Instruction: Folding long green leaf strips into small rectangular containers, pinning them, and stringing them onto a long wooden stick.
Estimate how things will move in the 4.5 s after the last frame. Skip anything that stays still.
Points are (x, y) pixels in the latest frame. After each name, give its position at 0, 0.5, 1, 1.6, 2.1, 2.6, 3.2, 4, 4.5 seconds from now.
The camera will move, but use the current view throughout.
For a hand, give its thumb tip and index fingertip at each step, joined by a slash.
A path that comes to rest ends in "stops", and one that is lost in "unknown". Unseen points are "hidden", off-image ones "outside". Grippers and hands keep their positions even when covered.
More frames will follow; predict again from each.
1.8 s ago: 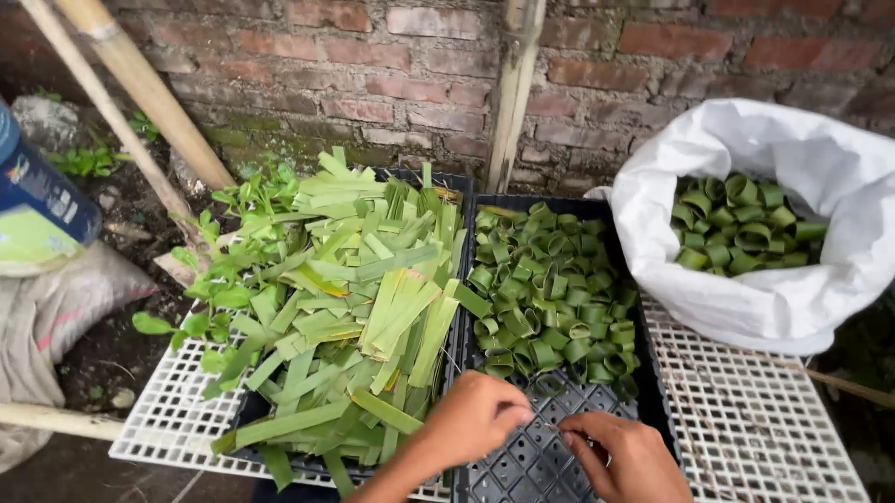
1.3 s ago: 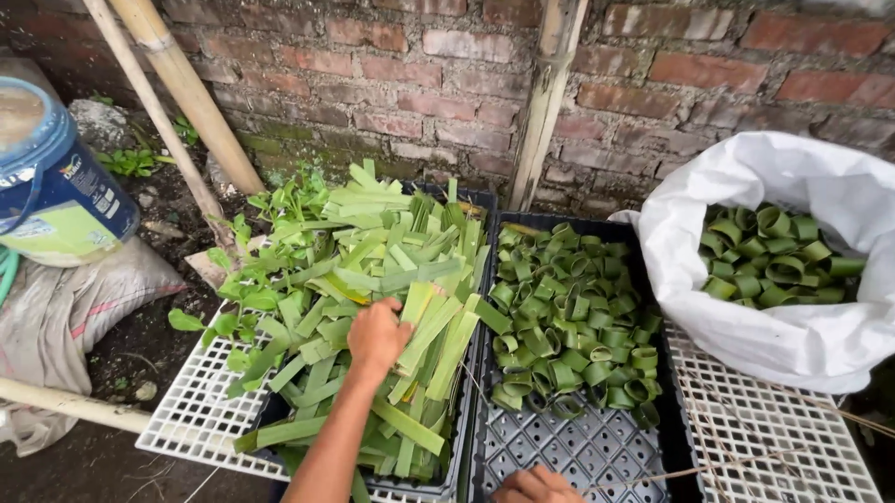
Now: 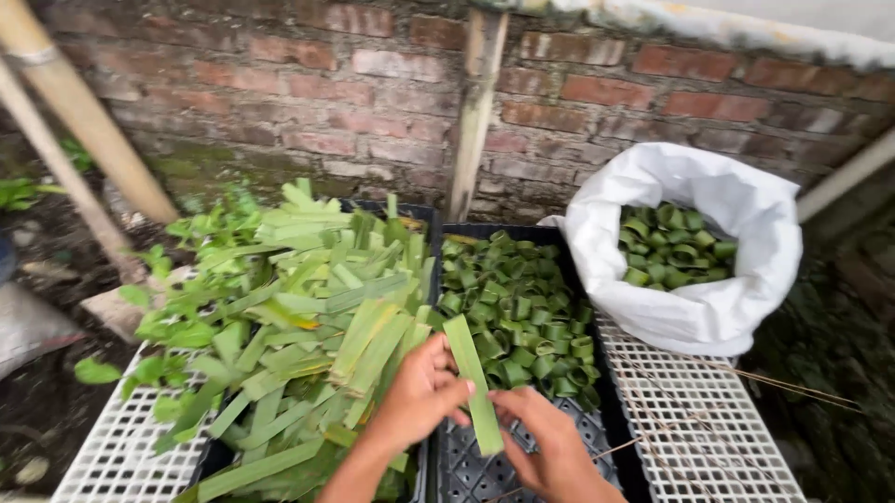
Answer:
green leaf strip: (473, 384) (517, 400) (534, 418) (543, 427) (548, 411) (543, 415) (544, 416) (559, 411) (509, 408)
long thin wooden stick: (615, 449) (638, 443) (635, 443) (645, 442) (651, 440) (649, 437) (655, 437) (643, 439) (636, 440)
left hand: (474, 385)/(476, 351) (503, 397)/(515, 397) (511, 410)/(537, 385) (526, 425)/(542, 412) (519, 408)/(525, 408) (523, 409)/(529, 421) (530, 417)/(533, 423) (537, 426)/(535, 428) (500, 427)/(502, 413)
right hand: (497, 427)/(489, 399) (525, 438)/(515, 433) (523, 427)/(536, 455) (535, 440)/(525, 460) (542, 419)/(533, 445) (531, 433)/(530, 458) (538, 419)/(537, 429) (545, 417)/(549, 431) (512, 425)/(506, 424)

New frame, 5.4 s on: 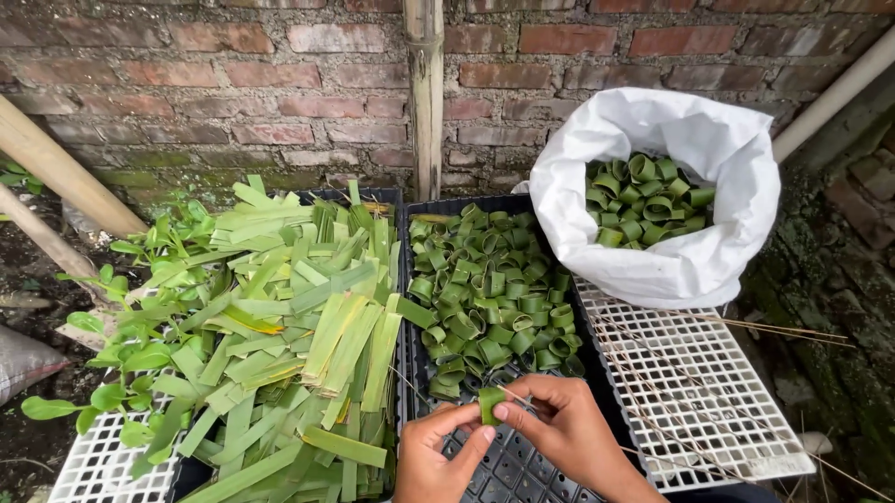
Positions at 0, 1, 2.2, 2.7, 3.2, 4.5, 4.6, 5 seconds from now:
long thin wooden stick: (629, 450) (640, 450) (636, 457) (632, 453) (630, 457) (532, 395) (528, 393) (524, 399)
left hand: (490, 427)/(494, 399) (492, 417)/(492, 412) (480, 408)/(487, 423) (470, 402)/(482, 403) (476, 405)/(489, 414) (490, 412)/(494, 413) stops
right hand: (493, 409)/(486, 405) (494, 404)/(504, 409) (494, 413)/(511, 423) (497, 409)/(492, 407) (494, 408)/(505, 412) (501, 405)/(502, 378) stops

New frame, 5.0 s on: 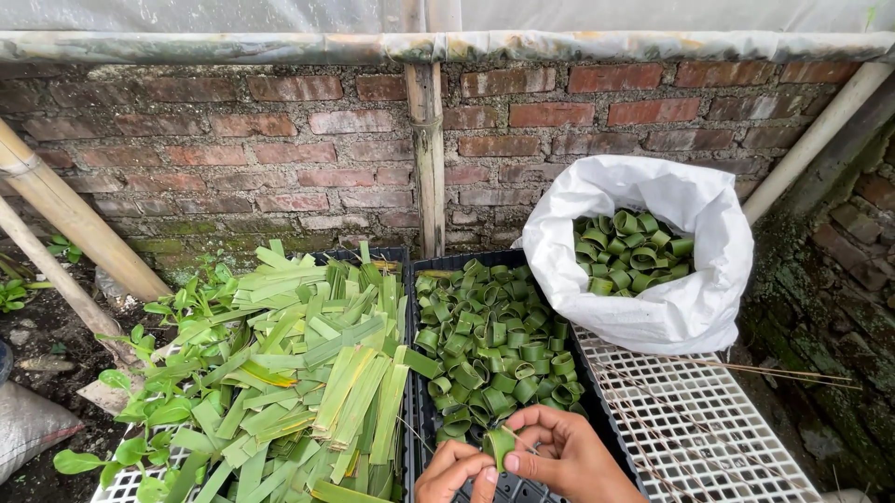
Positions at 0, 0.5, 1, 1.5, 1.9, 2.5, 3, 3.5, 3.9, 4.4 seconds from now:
long thin wooden stick: (529, 446) (530, 447) (533, 450) (653, 495) (645, 492) outside outside (639, 480) (642, 478) (653, 491)
left hand: (493, 463)/(499, 462) (494, 463)/(496, 472) (512, 476)/(522, 452) (491, 459)/(500, 449) (493, 464)/(501, 446) (493, 467)/(496, 447) (491, 471)/(495, 457) (498, 469)/(499, 445) (508, 472)/(510, 462) (507, 474)/(509, 451)
right hand: (505, 460)/(502, 431) (506, 467)/(513, 440) (508, 475)/(521, 450) (518, 468)/(504, 465) (513, 470)/(510, 466) (513, 477)/(512, 475) (508, 480)/(505, 478) (518, 468)/(522, 468) (518, 471)/(528, 484) (514, 472)/(512, 470)

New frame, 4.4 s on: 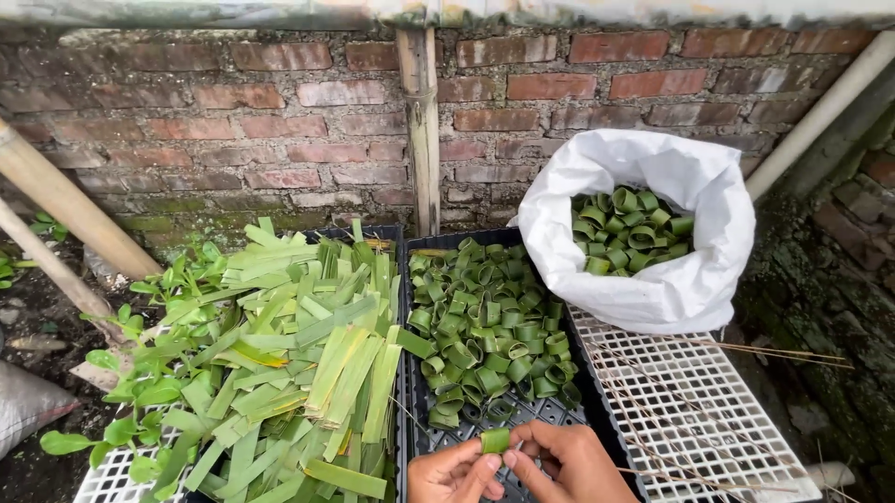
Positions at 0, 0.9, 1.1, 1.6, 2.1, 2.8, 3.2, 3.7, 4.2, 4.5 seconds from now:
green leaf strip: (495, 442) (503, 444) (502, 459) (510, 473) (505, 460) (503, 454) (502, 452) (498, 461) (489, 466) (487, 450)
long thin wooden stick: (643, 474) (648, 472) (648, 474) (656, 473) (656, 440) (657, 444) (652, 491) (658, 472) (660, 465) (669, 440)
left hand: (498, 456)/(501, 433) (496, 458)/(498, 448) (498, 468)/(502, 470) (504, 480)/(507, 490) (498, 464)/(505, 459) (504, 466)/(509, 472) (502, 464)/(503, 473) (500, 472)/(505, 480) (492, 474)/(498, 472) (486, 465)/(489, 456)
right hand: (504, 454)/(503, 452) (503, 456)/(496, 449) (503, 466)/(509, 479) (510, 481)/(533, 497) (518, 463)/(515, 463) (521, 461)/(516, 462) (516, 464)/(523, 467) (526, 457)/(522, 455) (519, 468)/(518, 477) (518, 451)/(521, 455)

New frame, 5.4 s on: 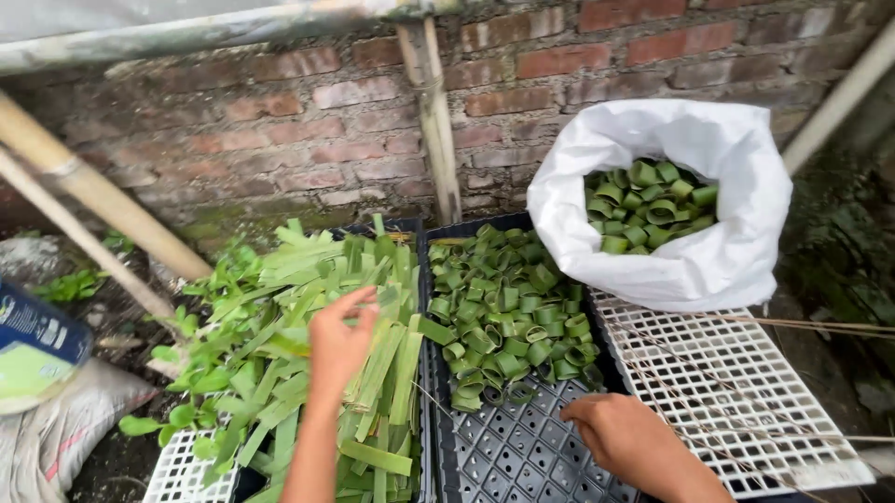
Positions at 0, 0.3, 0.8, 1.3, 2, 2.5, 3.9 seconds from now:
long thin wooden stick: (706, 433) (628, 428) (607, 406) (611, 403) (612, 404) (609, 410) (578, 406)
green leaf strip: hidden hidden (345, 343) (354, 357) (348, 359) (336, 344) (484, 420)
left hand: (374, 309)/(375, 287) (368, 370)/(354, 352) (353, 356)/(337, 341) (356, 371)/(344, 361) (345, 366)/(335, 342) (352, 354)/(335, 340) (472, 406)/(482, 390)
right hand: (577, 422)/(561, 419) (515, 463)/(505, 468) (503, 475)/(497, 465) (505, 486)/(502, 474) (507, 487)/(503, 475) (497, 499)/(500, 477) (502, 453)/(494, 448)

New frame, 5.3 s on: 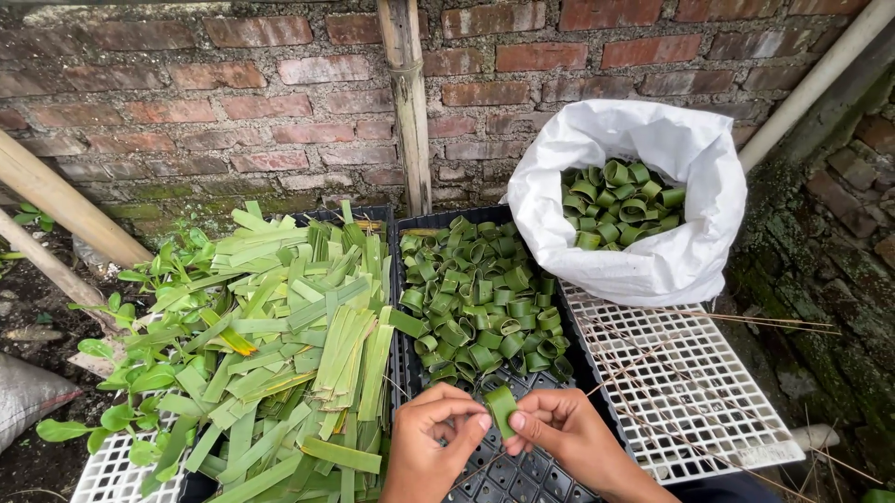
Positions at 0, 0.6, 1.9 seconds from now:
green leaf strip: (502, 411) (500, 411) (492, 395)
left hand: (487, 415)/(492, 415) (492, 415)/(500, 424) (500, 415)/(498, 397)
right hand: (509, 422)/(500, 427) (507, 426)/(494, 425) (495, 415)/(487, 406)

